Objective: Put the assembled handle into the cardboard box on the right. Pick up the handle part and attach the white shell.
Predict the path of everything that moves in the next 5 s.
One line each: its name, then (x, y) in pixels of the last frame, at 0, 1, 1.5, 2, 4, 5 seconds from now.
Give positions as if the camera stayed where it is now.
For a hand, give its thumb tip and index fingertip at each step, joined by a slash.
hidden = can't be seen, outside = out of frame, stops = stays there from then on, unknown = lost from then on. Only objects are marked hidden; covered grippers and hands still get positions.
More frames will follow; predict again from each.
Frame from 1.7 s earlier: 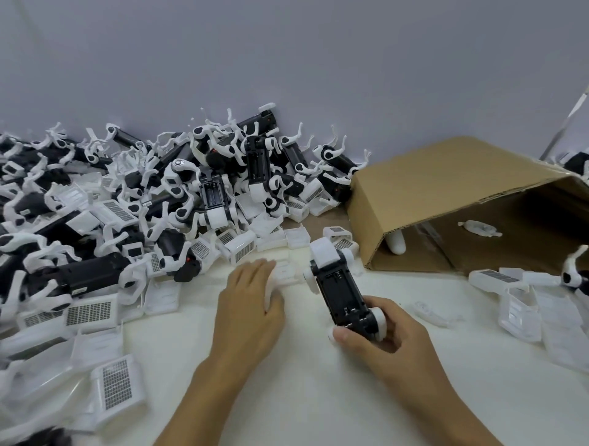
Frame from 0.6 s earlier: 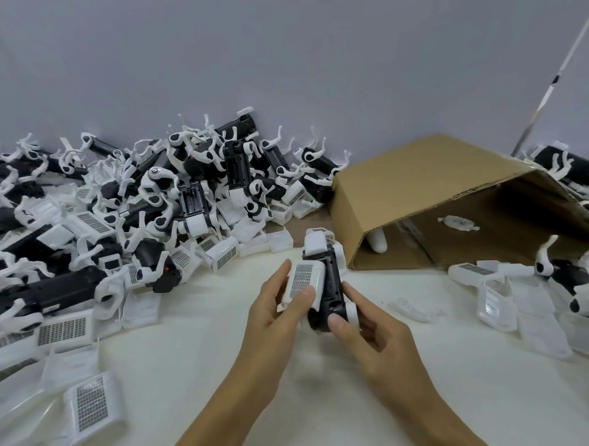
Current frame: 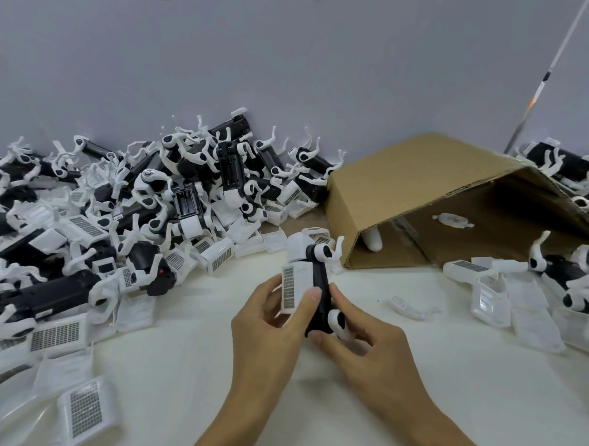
black and white toy body: (317, 285) (341, 308) (344, 308) (331, 298) hidden hidden
white shell with grid panel: (296, 288) (337, 315) (342, 311) (331, 297) hidden hidden
black and white toy body with red switch: (151, 268) (151, 268) (151, 268) (151, 268) (338, 295) (324, 292)
white shell with grid panel: hidden hidden hidden hidden (346, 296) (335, 290)
left hand: (316, 292)/(302, 273) (332, 304)/(343, 301) (332, 305)/(350, 316) (194, 264)/(151, 242) (329, 297)/(335, 294) (321, 293)/(333, 280)
right hand: (311, 338)/(329, 284) (347, 301)/(327, 302) (345, 294)/(331, 297) (341, 316)/(346, 287) (314, 339)/(324, 273) (316, 341)/(338, 282)

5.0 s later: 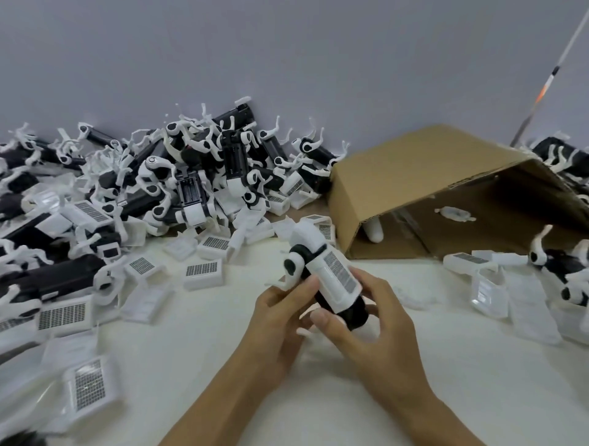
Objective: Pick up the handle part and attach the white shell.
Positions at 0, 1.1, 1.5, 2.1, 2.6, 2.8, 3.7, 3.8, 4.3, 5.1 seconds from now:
black and white toy body with red switch: (324, 277) (331, 313) (300, 284) (308, 282) (318, 269) (329, 298) (354, 292) (332, 275) (316, 281) (314, 280)
white shell with grid panel: (335, 277) (353, 318) (369, 294) (357, 304) hidden hidden hidden (347, 310) hidden hidden
left hand: (321, 280)/(333, 268) (337, 298)/(344, 290) (294, 264)/(312, 267) (305, 284)/(317, 269) (320, 287)/(332, 271) (314, 316)/(329, 271) (335, 300)/(330, 283) (331, 299)/(312, 264) (301, 286)/(339, 284) (301, 287)/(341, 284)
right hand: (315, 324)/(338, 269) (339, 286)/(333, 285) (381, 279)/(378, 250) (339, 294)/(330, 289) (320, 340)/(337, 271) (323, 337)/(355, 240) (427, 272)/(375, 263) (442, 274)/(372, 258) (312, 340)/(322, 309) (309, 338)/(317, 320)

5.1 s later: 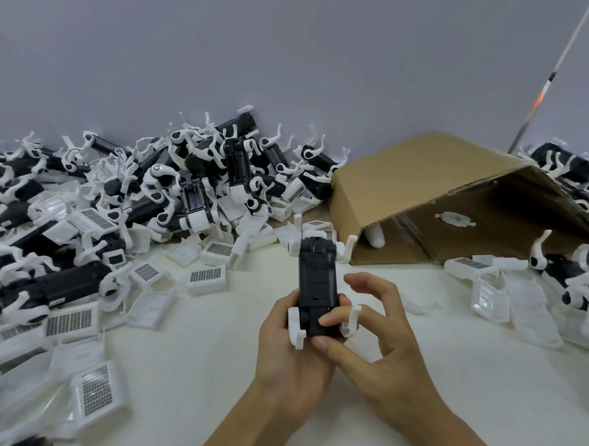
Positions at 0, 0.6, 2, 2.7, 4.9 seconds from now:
black and white toy body with red switch: (318, 285) (296, 280) (331, 289) (330, 292) hidden
white shell with grid panel: hidden (346, 312) (350, 298) (335, 298) hidden
left hand: (305, 292)/(344, 289) (313, 285)/(310, 271) (324, 292)/(316, 261) (343, 296)/(317, 261) unknown
right hand: (313, 342)/(321, 325) (352, 291)/(343, 273) (347, 297)/(341, 270) (358, 300)/(341, 272) unknown

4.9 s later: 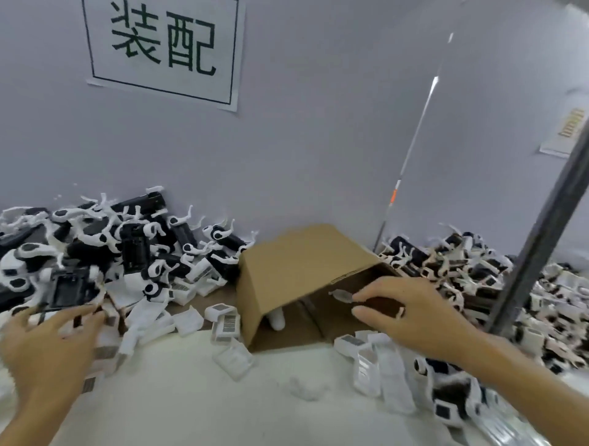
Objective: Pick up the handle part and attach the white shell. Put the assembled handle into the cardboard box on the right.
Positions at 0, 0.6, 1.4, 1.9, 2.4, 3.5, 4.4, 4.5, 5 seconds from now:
black and white toy body: hidden (223, 364) (239, 395) (231, 401) (261, 421) (220, 388) (224, 391) stops

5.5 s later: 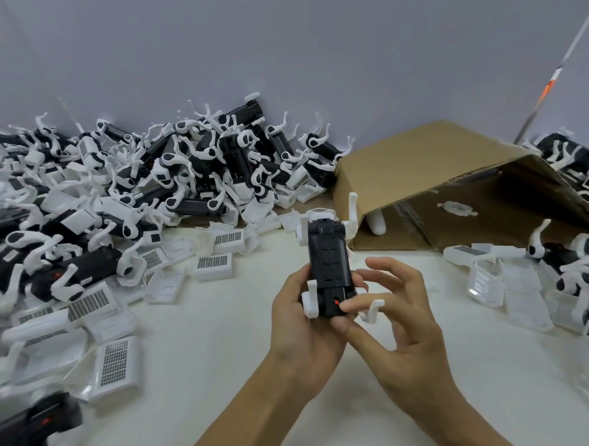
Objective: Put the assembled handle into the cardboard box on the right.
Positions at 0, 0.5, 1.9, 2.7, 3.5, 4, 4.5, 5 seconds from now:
black and white toy body: (329, 265) (333, 263) (374, 279) (361, 267) (369, 291) (362, 289) (352, 279) (347, 296)
white shell with grid panel: (214, 267) (214, 267) hidden (352, 271) (374, 296) (371, 294) (354, 284) (347, 301)
left hand: (320, 263)/(360, 261) (318, 262)/(361, 259) (242, 273)/(234, 237) (366, 276)/(350, 259) (370, 280)/(373, 279) (362, 278)/(364, 270) (357, 269)/(352, 267) (253, 193)/(238, 156)
right hand: (335, 325)/(340, 305) (332, 324)/(337, 291) (360, 302)/(354, 288) (363, 281)/(361, 252) (387, 277)/(362, 266) (377, 280)/(361, 261) (358, 296)/(351, 272) (373, 323)/(356, 311)

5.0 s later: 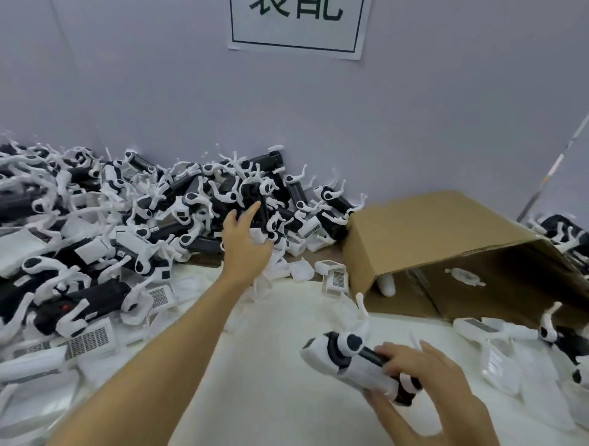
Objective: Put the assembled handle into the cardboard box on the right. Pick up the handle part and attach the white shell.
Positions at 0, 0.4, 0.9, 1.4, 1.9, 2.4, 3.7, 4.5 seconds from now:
black and white toy body: (361, 367) (378, 381) (433, 351) hidden hidden hidden hidden hidden
white shell with grid panel: (366, 377) (389, 392) (445, 367) hidden hidden hidden hidden hidden
black and white toy body: (255, 211) (264, 208) (340, 338) (373, 328) (361, 356) (375, 336) (389, 366) (367, 357)
left hand: (268, 240)/(259, 203) (281, 211)/(270, 196) (335, 333)/(338, 322) (387, 361)/(357, 302) (351, 348)/(307, 260) (365, 332)/(366, 329) (372, 377)/(379, 323) (371, 342)/(371, 322)
right hand: (385, 399)/(373, 389) (364, 387)/(369, 367) (439, 380)/(460, 377) (542, 286)/(535, 255) (373, 395)/(377, 340) (368, 390)/(381, 347) (385, 396)/(399, 321) (464, 338)/(409, 311)

